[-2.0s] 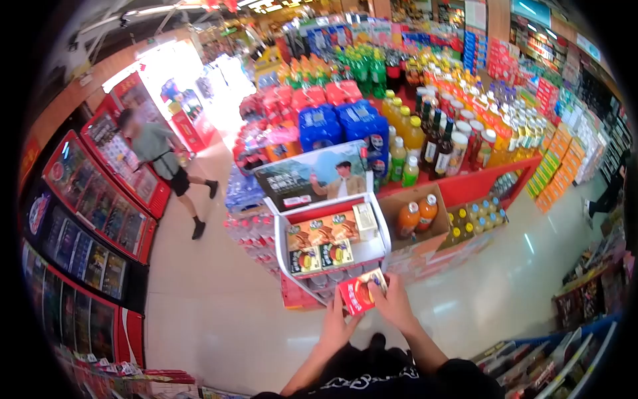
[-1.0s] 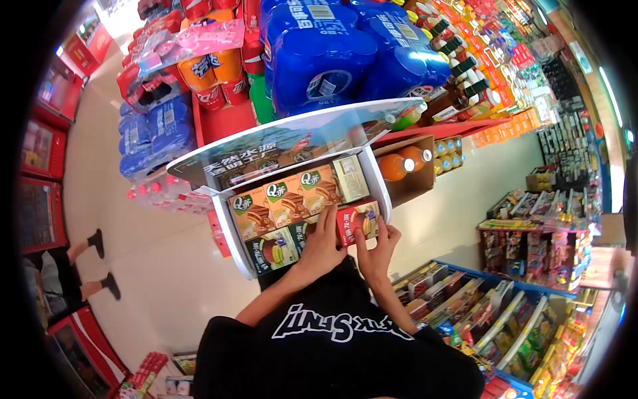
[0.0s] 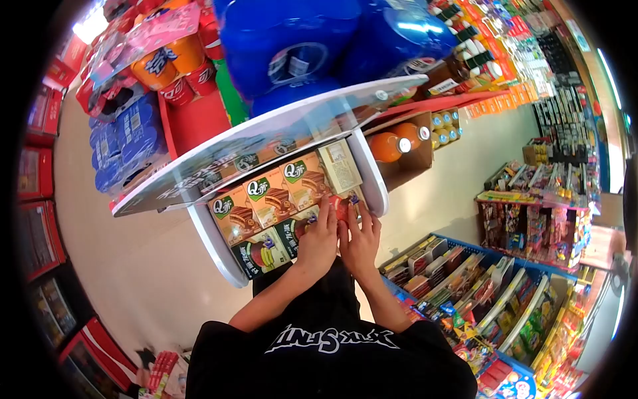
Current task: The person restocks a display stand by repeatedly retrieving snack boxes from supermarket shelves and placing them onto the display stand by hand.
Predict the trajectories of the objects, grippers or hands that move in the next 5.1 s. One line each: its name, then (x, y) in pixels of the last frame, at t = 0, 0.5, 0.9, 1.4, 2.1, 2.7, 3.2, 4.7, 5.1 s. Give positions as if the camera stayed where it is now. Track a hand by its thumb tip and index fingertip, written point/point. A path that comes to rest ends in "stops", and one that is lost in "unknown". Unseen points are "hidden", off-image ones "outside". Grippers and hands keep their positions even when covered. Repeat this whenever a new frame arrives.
left hand: (333, 237)/(328, 208) (345, 277)/(348, 247) (348, 365)/(358, 351) (356, 394)/(366, 386) outside outside outside outside outside
right hand: (342, 223)/(351, 207) (381, 293)/(396, 277) (359, 374)/(369, 365) outside outside outside outside outside outside

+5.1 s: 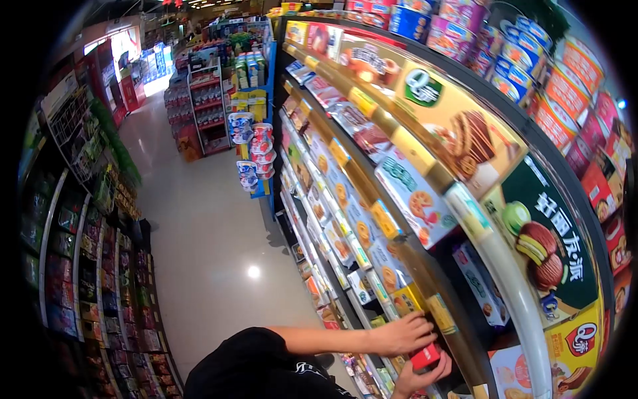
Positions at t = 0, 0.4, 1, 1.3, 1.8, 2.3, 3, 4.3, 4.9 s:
red Choco Pie box: (425, 356) (291, 313) (157, 200) (152, 158) (167, 135) (173, 104) (174, 94) (194, 74) (194, 74)
left hand: (413, 347)/(432, 334) (284, 324)/(299, 293) (160, 207)/(155, 195) (149, 161)/(140, 156) (162, 132)/(166, 134) (171, 102)/(173, 105) (171, 94)/(169, 99) (195, 72)/(192, 73) (190, 73)/(189, 71)
right hand: (415, 360)/(445, 351) (287, 323)/(312, 304) (156, 203)/(167, 189) (154, 155)/(164, 149) (170, 125)/(175, 129) (175, 95)/(178, 100) (176, 85)/(177, 91) (195, 73)/(197, 74) (194, 73)/(198, 75)

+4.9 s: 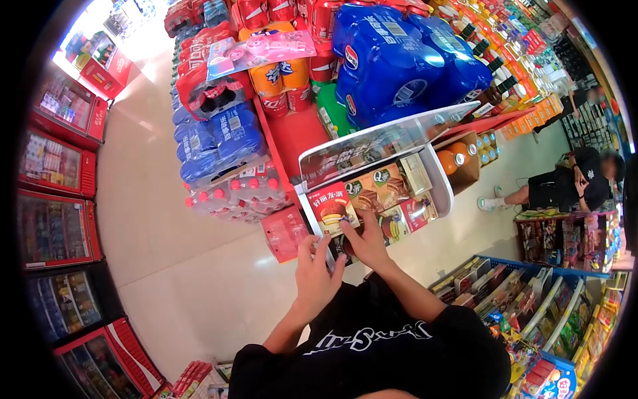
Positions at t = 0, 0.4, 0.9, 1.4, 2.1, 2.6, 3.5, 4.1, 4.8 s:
left hand: (343, 258)/(328, 237) (353, 272)/(340, 251) (396, 393)/(409, 382) outside outside outside outside outside outside
right hand: (344, 224)/(354, 210) (390, 238)/(391, 224) (405, 373)/(408, 363) outside outside outside outside outside outside

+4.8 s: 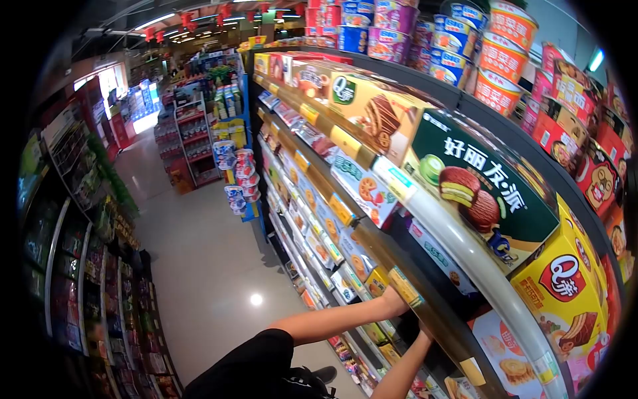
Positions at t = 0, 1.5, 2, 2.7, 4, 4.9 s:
red Choco Pie box: hidden (125, 218) (131, 204) (143, 161) (184, 106) (186, 108)
left hand: (419, 296)/(423, 288) (121, 213)/(122, 213) (127, 198)/(131, 199) (142, 157)/(144, 160) (181, 104)/(179, 103) (182, 109)/(183, 107)
right hand: (428, 303)/(443, 297) (121, 211)/(129, 209) (128, 197)/(134, 200) (141, 153)/(148, 158) (186, 105)/(188, 106) (187, 106)/(188, 108)

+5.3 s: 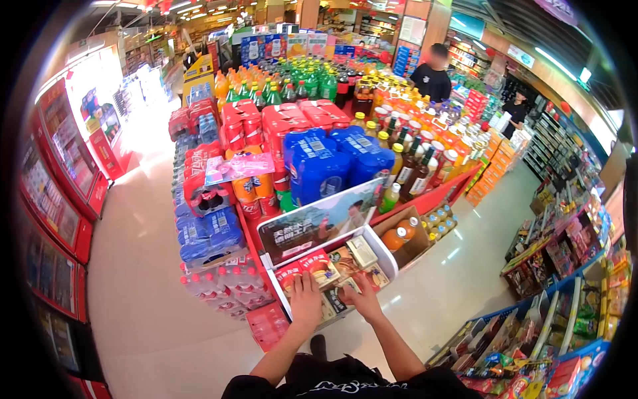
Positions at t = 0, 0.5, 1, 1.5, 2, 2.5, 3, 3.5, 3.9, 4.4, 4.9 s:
left hand: (315, 295)/(309, 275) outside/(365, 394) outside unknown
right hand: (345, 286)/(354, 273) (411, 394)/(412, 387) outside unknown

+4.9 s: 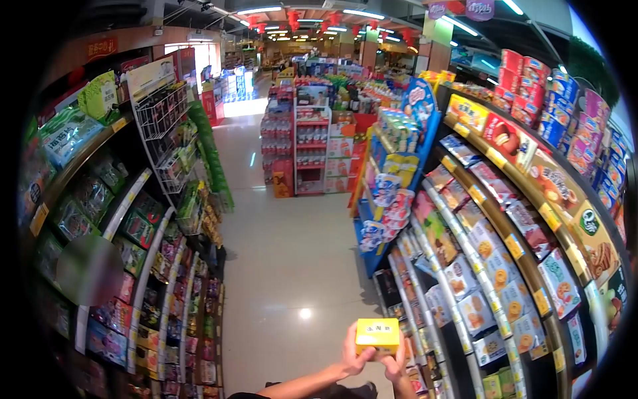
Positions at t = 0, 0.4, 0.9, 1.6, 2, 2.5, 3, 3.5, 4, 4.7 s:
yellow egg-yolk pie box: (378, 337) (281, 289) (259, 220) (271, 174) (278, 158) (298, 135) (311, 128) (319, 111) stops
left hand: (374, 349)/(363, 321) (275, 290)/(272, 284) (256, 209)/(252, 214) (269, 166)/(267, 176) (277, 151)/(276, 162) (296, 130)/(295, 138) (310, 122)/(307, 129) (316, 109)/(312, 110) (310, 107)/(305, 104) (309, 108)/(304, 106)
right hand: (381, 358)/(389, 324) (277, 291)/(287, 278) (259, 208)/(261, 216) (269, 160)/(274, 170) (277, 144)/(279, 155) (299, 124)/(300, 133) (312, 120)/(313, 128) (319, 108)/(323, 110) stops

